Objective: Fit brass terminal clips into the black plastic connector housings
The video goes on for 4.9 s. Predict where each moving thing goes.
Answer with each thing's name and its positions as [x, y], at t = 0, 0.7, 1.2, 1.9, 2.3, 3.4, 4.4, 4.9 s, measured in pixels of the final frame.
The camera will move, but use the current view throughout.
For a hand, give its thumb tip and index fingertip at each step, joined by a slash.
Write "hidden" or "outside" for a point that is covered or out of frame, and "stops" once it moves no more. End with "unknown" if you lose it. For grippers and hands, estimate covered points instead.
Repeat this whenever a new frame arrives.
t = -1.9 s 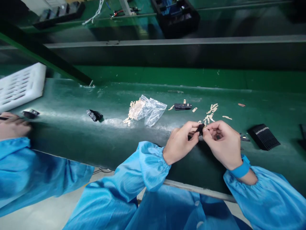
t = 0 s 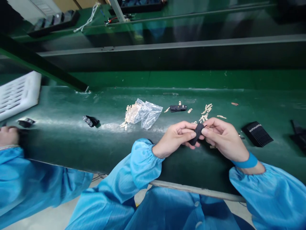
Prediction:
black plastic connector housing: [197, 134] [197, 133] [200, 135] [199, 137] [198, 143] [194, 132] [238, 76] [238, 76]
black plastic connector housing: hidden hidden hidden hidden hidden hidden [180, 106] [184, 118]
left hand: [198, 134]/[198, 129] [197, 133]/[198, 128] [197, 136]/[201, 130] [198, 137]/[202, 132] [200, 141]/[203, 137] [194, 131]/[197, 126] [176, 108]/[178, 106] [185, 122]/[189, 106]
right hand: [202, 130]/[203, 129] [208, 126]/[209, 124] [208, 127]/[210, 129] [209, 122]/[209, 125] [208, 134]/[203, 136] [202, 125]/[202, 131] [227, 111]/[223, 112] [223, 141]/[223, 137]

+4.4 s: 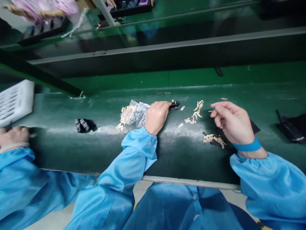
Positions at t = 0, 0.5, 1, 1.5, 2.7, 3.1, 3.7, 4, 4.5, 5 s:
black plastic connector housing: [173, 105] [177, 115] [181, 126] [176, 123] [180, 126] [175, 120] [178, 125] [170, 119] [176, 122] [179, 125]
brass terminal clip: hidden hidden [213, 132] [211, 129] [207, 131] [187, 121] [188, 121] [191, 120] [190, 121] [190, 122]
left hand: [169, 107]/[172, 105] [178, 119]/[181, 104] [182, 119]/[181, 117] [180, 117]/[183, 116] [189, 128]/[190, 126] [184, 120]/[185, 118] [186, 124]/[189, 123] [178, 115]/[178, 122] [186, 121]/[185, 122] [188, 125]/[189, 124]
right hand: [216, 106]/[213, 107] [215, 135]/[215, 131] [211, 128]/[214, 129] [208, 126]/[210, 128] [208, 130]/[209, 132] [188, 123]/[189, 124] [190, 126]/[188, 126] [194, 121]/[194, 124] [194, 121]/[193, 120] [192, 125]/[191, 125]

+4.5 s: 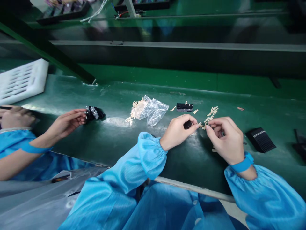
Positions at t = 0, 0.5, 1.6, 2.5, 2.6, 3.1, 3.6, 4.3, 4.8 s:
black plastic connector housing: [188, 125] [191, 128] [194, 129] [190, 119] [194, 123] [203, 123] stops
brass terminal clip: [203, 127] [202, 127] [205, 123] [213, 122] [212, 123] [211, 124] hidden hidden hidden
left hand: [199, 126]/[197, 126] [201, 129]/[201, 129] [197, 129]/[192, 127] [191, 121]/[193, 117] [194, 121]/[192, 118] [203, 126]/[198, 124] [204, 129]/[204, 125] stops
right hand: [207, 127]/[206, 125] [204, 130]/[202, 130] [210, 124]/[207, 124] [212, 123]/[215, 125] [211, 123]/[214, 125] [206, 125]/[211, 127] stops

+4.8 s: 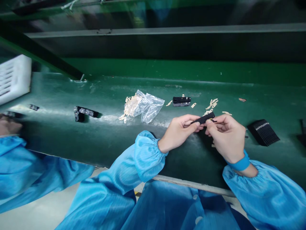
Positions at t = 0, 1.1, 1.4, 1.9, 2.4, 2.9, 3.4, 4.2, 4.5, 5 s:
left hand: [203, 125]/[203, 120] [204, 126]/[202, 120] [204, 125]/[201, 120] [204, 125]/[203, 120] [197, 122]/[198, 119] [200, 126]/[203, 121] [201, 127]/[203, 121] stops
right hand: [205, 122]/[211, 124] [207, 120]/[211, 122] [211, 118]/[213, 113] [205, 120]/[208, 115] [208, 121]/[211, 121] [204, 121]/[207, 122] stops

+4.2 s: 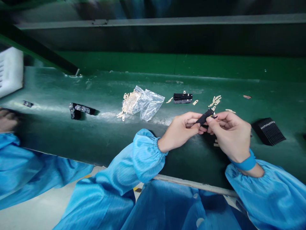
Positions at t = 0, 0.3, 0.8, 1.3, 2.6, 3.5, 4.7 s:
black plastic connector housing: [205, 117] [205, 117] [205, 117] [205, 118] [200, 120] [198, 123] [203, 124]
left hand: [204, 126]/[206, 119] [205, 126]/[206, 119] [204, 125]/[206, 118] [207, 127]/[207, 120] [204, 125]/[198, 123] [201, 126]/[204, 121] [209, 127]/[205, 123]
right hand: [206, 119]/[212, 122] [208, 118]/[213, 122] [207, 118]/[211, 121] [208, 119]/[212, 121] [206, 122]/[206, 122] [208, 121]/[209, 123] [208, 121]/[209, 118]

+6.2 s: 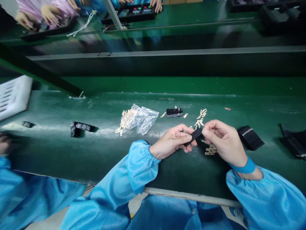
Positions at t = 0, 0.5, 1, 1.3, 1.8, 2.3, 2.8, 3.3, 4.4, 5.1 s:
black plastic connector housing: [193, 136] [193, 140] [200, 141] [196, 136] [187, 133] [188, 136] [214, 86] [214, 86] hidden hidden
black plastic connector housing: [175, 111] [175, 111] [175, 111] [175, 111] [175, 111] [175, 111] [175, 111] [177, 111] [187, 123] [182, 128]
brass terminal clip: hidden hidden hidden hidden hidden hidden hidden hidden [213, 138] [190, 134]
left hand: [194, 137]/[193, 134] [193, 139]/[193, 137] [193, 140]/[192, 138] [197, 136]/[193, 133] [196, 134]/[191, 138] [196, 138]/[194, 136] [180, 122]/[183, 124] [174, 114]/[177, 112] [187, 126]/[186, 122] [190, 129]/[187, 130]
right hand: [201, 130]/[205, 133] [202, 137]/[194, 130] [202, 131]/[195, 134] [202, 126]/[196, 127] [196, 131]/[194, 132] [198, 130]/[196, 130] [210, 118]/[206, 116] [213, 119]/[210, 121] [215, 138]/[214, 140] [191, 133]/[192, 131]

